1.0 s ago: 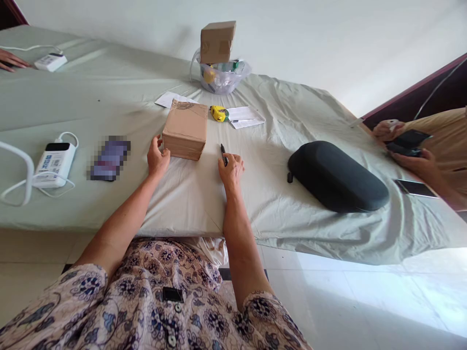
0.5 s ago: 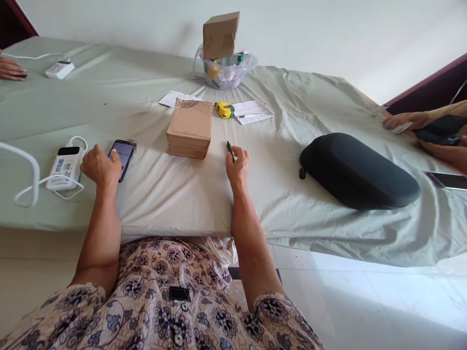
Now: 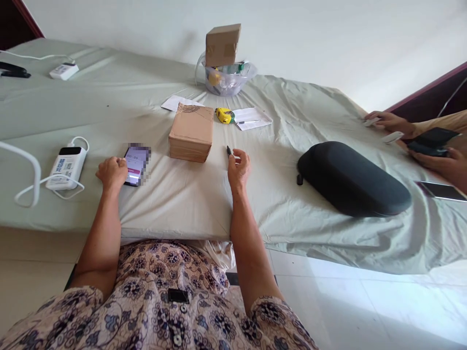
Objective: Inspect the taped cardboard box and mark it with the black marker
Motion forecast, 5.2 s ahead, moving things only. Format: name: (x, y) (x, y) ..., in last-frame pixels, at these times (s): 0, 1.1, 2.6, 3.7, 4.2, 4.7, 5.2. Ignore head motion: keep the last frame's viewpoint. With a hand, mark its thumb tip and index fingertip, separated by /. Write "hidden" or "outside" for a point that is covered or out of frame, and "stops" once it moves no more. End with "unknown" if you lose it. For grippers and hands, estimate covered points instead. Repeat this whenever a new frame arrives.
taped cardboard box: (191, 132) (191, 132) (191, 132) (192, 136) (197, 141) (198, 128) (203, 118)
smartphone with lit screen: (135, 165) (182, 179) (127, 162) stops
left hand: (123, 161)/(123, 163) (171, 177)/(166, 176) (120, 155)/(117, 154) (189, 161)/(172, 146) (192, 161)/(171, 140) (188, 150)/(171, 130) (190, 132)/(178, 113)
right hand: (232, 157)/(231, 152) (194, 208)/(185, 198) (196, 182)/(193, 176) (199, 167)/(209, 151) (209, 165)/(222, 150) (219, 139)/(220, 136) (225, 145)/(227, 127)

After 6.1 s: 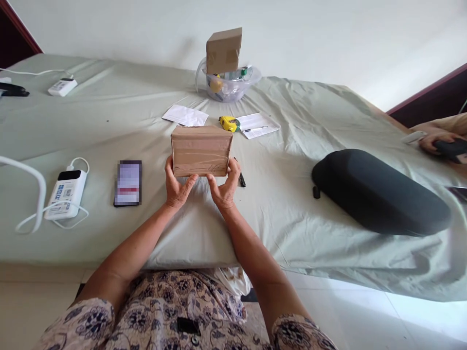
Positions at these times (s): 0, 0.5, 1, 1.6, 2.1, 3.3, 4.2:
left hand: (196, 176)/(172, 155) (199, 178)/(171, 154) (191, 173)/(165, 151) (194, 181)/(170, 156) (186, 171)/(175, 160) (192, 171)/(173, 152) (191, 174)/(173, 155)
right hand: (208, 176)/(227, 155) (204, 178)/(227, 159) (217, 172)/(220, 157) (219, 172)/(226, 160) (225, 166)/(223, 158) (199, 172)/(213, 160) (205, 177)/(208, 168)

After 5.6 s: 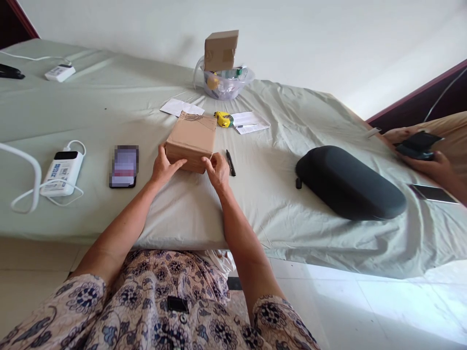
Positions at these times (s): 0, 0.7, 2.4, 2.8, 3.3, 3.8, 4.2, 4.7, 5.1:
left hand: (185, 161)/(170, 144) (189, 160)/(156, 131) (165, 150)/(159, 123) (169, 157)/(161, 130) (181, 154)/(161, 140) (184, 156)/(166, 140) (181, 153)/(163, 138) (178, 151)/(164, 139) (168, 148)/(157, 131)
right hand: (200, 156)/(209, 164) (184, 168)/(192, 151) (223, 150)/(224, 141) (228, 150)/(222, 153) (209, 152)/(225, 146) (200, 155)/(219, 148) (216, 152)/(218, 150) (211, 152)/(218, 150) (216, 150)/(218, 147)

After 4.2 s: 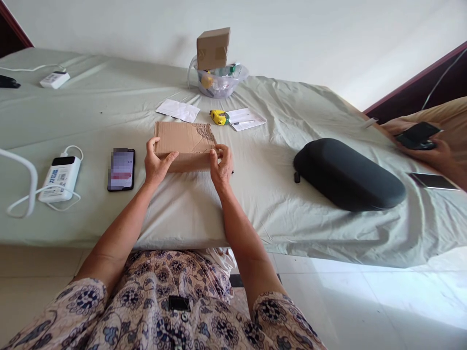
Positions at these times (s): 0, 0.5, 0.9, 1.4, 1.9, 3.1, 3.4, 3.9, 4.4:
left hand: (178, 153)/(159, 140) (174, 152)/(160, 140) (165, 149)/(153, 133) (161, 149)/(147, 128) (166, 149)/(158, 140) (177, 151)/(159, 137) (170, 149)/(153, 130) (189, 163)/(181, 144) (183, 161)/(180, 144)
right hand: (212, 150)/(214, 148) (207, 151)/(215, 149) (213, 149)/(214, 146) (217, 149)/(218, 142) (225, 148)/(221, 153) (203, 154)/(215, 147) (206, 158)/(206, 151) (195, 159)/(191, 152) (209, 153)/(210, 145)

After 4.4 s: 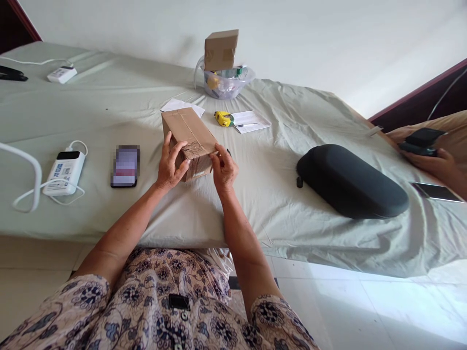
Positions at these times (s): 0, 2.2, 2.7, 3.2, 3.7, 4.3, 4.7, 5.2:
taped cardboard box: (190, 140) (187, 135) (195, 136) (198, 140) (196, 140) (198, 135) (196, 130) (195, 132)
right hand: (213, 153)/(214, 145) (180, 169)/(186, 151) (186, 168)/(196, 152) (225, 150)/(234, 145) (233, 149)/(225, 151) (213, 151)/(222, 141) (183, 169)/(193, 154) (194, 160)/(218, 144)

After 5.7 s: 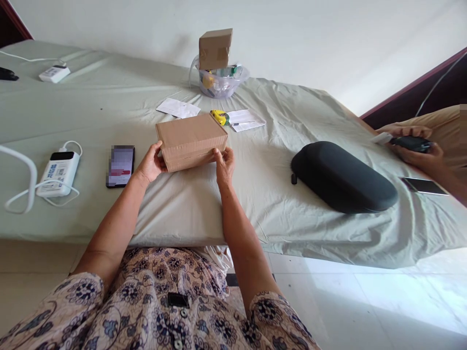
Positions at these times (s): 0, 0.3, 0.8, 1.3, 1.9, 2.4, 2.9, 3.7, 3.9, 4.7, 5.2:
taped cardboard box: (191, 142) (188, 140) (184, 141) (176, 140) (178, 136) (193, 142) (187, 141) (184, 138) (185, 137) (183, 134) (185, 132)
left hand: (158, 140)/(167, 147) (166, 145)/(166, 135) (169, 146)/(156, 138) (163, 146)/(140, 135) (182, 156)/(176, 142) (186, 161)/(186, 151) (171, 150)/(174, 143) (174, 156)/(166, 142) (173, 164)/(165, 150) (182, 161)/(160, 140) (157, 151)/(159, 138)
right hand: (216, 149)/(218, 148) (215, 149)/(214, 154) (209, 150)/(211, 152) (191, 161)/(198, 168) (181, 170)/(179, 166) (194, 158)/(196, 153) (216, 150)/(208, 149) (198, 169)/(201, 165) (198, 169)/(200, 167) (190, 160)/(201, 161) (203, 156)/(203, 161)

